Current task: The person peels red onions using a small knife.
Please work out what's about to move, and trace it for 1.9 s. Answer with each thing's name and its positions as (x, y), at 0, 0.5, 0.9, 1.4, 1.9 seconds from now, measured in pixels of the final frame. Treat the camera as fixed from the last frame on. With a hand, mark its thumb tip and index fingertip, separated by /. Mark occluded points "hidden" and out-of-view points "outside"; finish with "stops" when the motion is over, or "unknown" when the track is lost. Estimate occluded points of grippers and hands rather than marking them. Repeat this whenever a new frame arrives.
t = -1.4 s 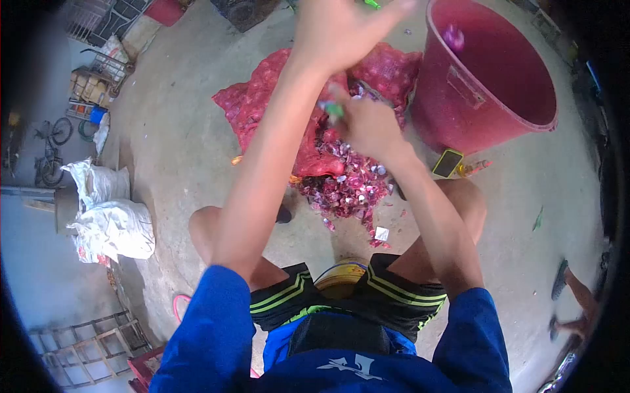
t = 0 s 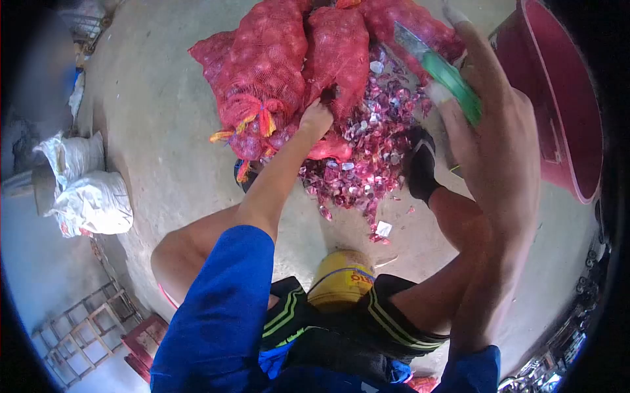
small green-handled knife: (439, 69) (458, 71) (356, 92) (220, 180) (212, 170)
unpeeled red onion: hidden hidden (243, 105) (177, 146) (170, 156)
left hand: (324, 120)/(324, 117) (321, 124)/(323, 116) (250, 131)/(259, 77) (205, 185)/(159, 105) (200, 193)/(149, 116)
right hand: (439, 89)/(449, 7) (468, 94)/(462, 37) (377, 126)/(357, 50) (242, 208)/(211, 118) (233, 193)/(194, 104)

